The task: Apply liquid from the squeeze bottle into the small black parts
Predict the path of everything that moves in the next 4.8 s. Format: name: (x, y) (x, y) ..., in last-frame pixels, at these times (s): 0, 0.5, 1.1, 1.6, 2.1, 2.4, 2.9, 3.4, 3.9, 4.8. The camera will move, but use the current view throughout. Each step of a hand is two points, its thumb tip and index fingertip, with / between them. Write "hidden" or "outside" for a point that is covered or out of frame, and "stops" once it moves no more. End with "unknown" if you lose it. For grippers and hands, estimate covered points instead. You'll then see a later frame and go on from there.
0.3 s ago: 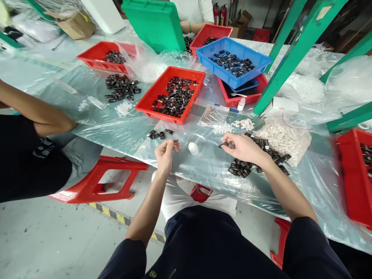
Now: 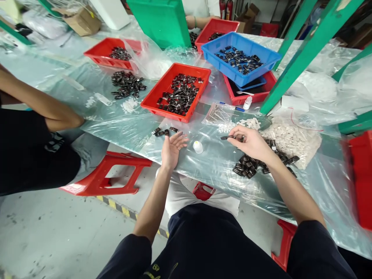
translucent squeeze bottle with yellow needle tip: (198, 146) (198, 146) (198, 146) (198, 146) (199, 146) (201, 146) (199, 146) (199, 147) (197, 147) (189, 153)
small black plastic part: (227, 138) (226, 133) (230, 131) (233, 131) (233, 134) (230, 140) (225, 151) (225, 145) (223, 142) (220, 145)
left hand: (167, 134)/(182, 133) (161, 134)/(178, 132) (188, 145)/(190, 137) (203, 151)/(198, 144) (203, 152)/(200, 142) (203, 152)/(200, 143) (202, 152)/(199, 143) (202, 152)/(200, 142) (199, 154)/(195, 144) (193, 156)/(190, 148)
right hand: (227, 140)/(230, 139) (224, 138)/(223, 135) (225, 137)/(228, 137) (227, 137)/(231, 137) (227, 132)/(227, 138) (223, 140)/(227, 147) (219, 150)/(226, 157) (216, 149)/(222, 149) (220, 144)/(216, 143) (218, 148)/(215, 145)

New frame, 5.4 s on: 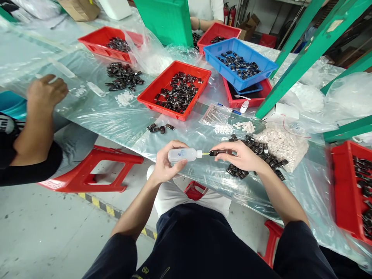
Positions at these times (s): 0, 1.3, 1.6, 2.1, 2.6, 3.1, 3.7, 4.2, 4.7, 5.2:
left hand: (188, 159)/(186, 150) (189, 162)/(187, 152) (189, 163)/(187, 153) (189, 162)/(188, 155) (189, 162)/(187, 155) (189, 163)/(187, 154) (188, 167)/(186, 156) stops
right hand: (214, 155)/(208, 153) (216, 157)/(209, 154) (215, 158)/(209, 155) (215, 160)/(208, 157) (215, 160)/(207, 157) (216, 158)/(209, 155) (217, 158)/(210, 155) (220, 150)/(209, 149) (219, 153)/(212, 142) (220, 155)/(212, 146)

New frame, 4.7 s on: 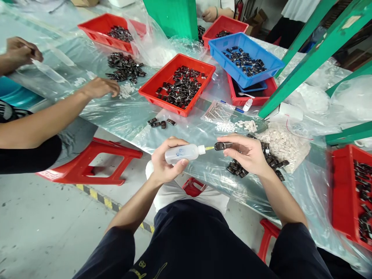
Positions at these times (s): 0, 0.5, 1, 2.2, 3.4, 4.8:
translucent squeeze bottle with yellow needle tip: (183, 153) (183, 155) (183, 156) (184, 157) (190, 146) (191, 146)
small black plastic part: (220, 146) (221, 148) (221, 149) (222, 148) (228, 137) (228, 134)
left hand: (189, 160)/(187, 147) (190, 162)/(189, 147) (189, 162)/(188, 148) (191, 162)/(189, 148) (194, 150)/(189, 140) (221, 141)/(220, 141)
right hand: (222, 151)/(215, 139) (223, 152)/(216, 143) (223, 153)/(216, 144) (224, 153)/(217, 144) (231, 137)/(223, 137) (232, 133)/(224, 134)

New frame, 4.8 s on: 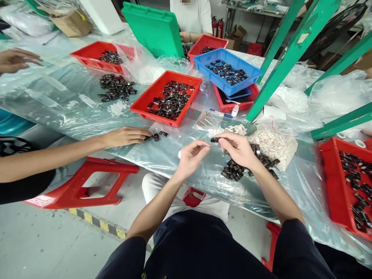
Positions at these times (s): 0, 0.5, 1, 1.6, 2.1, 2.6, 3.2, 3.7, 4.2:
small black plastic part: (215, 140) (212, 145) (211, 147) (210, 148) (215, 149) (199, 151) (156, 138) (152, 142) (152, 142)
small black plastic part: hidden hidden hidden hidden hidden hidden (226, 144) (224, 142) (215, 140)
left hand: (210, 148)/(210, 148) (206, 146)/(206, 145) (206, 146)/(205, 146) (207, 146)/(206, 142) (206, 160)/(201, 136) (197, 156)/(187, 138) (150, 142)/(151, 135) (174, 157)/(175, 146) (186, 160)/(181, 153)
right hand: (218, 140)/(212, 141) (215, 145)/(208, 147) (214, 146)/(207, 148) (213, 147)/(206, 149) (215, 147)/(208, 154) (209, 149)/(203, 150) (228, 153)/(228, 151) (224, 144)/(222, 144) (217, 142)/(219, 139)

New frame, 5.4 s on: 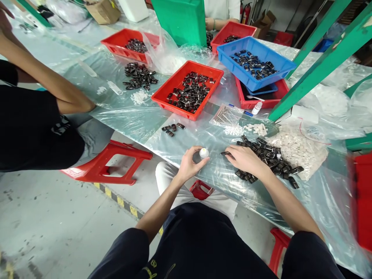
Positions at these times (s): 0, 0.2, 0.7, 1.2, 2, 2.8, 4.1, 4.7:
translucent squeeze bottle with yellow needle tip: (203, 153) (205, 154) (205, 154) (205, 154) (205, 154) (205, 154) hidden (197, 160)
small black plastic part: (226, 153) (226, 154) (228, 153) (230, 149) (227, 154) (233, 154) (226, 154) (224, 156)
small bunch of black plastic parts: (173, 129) (173, 129) (178, 129) (151, 119) stops
left hand: (208, 157)/(204, 150) (210, 161)/(206, 149) (185, 129)/(184, 125) (158, 115)/(158, 113) (178, 133)/(183, 135) (199, 156)/(198, 147) unknown

